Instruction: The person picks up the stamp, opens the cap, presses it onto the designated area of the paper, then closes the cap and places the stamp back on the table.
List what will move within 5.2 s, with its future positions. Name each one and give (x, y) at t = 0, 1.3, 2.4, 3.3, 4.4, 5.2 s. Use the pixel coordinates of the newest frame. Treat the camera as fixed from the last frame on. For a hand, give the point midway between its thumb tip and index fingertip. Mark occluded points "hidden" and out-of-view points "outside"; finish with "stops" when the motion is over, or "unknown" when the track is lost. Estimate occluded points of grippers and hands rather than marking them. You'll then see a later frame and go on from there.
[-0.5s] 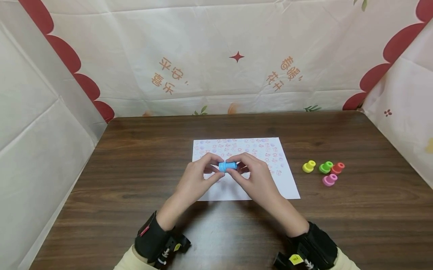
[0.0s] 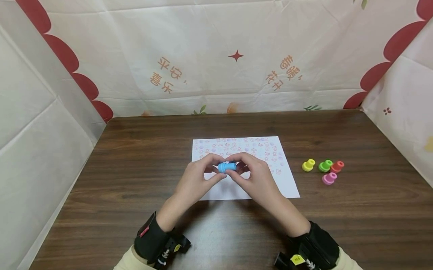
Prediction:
blue stamp: (229, 167) (185, 157) (158, 169) stops
blue stamp cap: (221, 168) (189, 160) (163, 170) (160, 176) stops
left hand: (233, 169) (196, 160) (167, 172) (166, 177) stops
right hand: (233, 167) (273, 159) (314, 154) (316, 156) (314, 162) (312, 162)

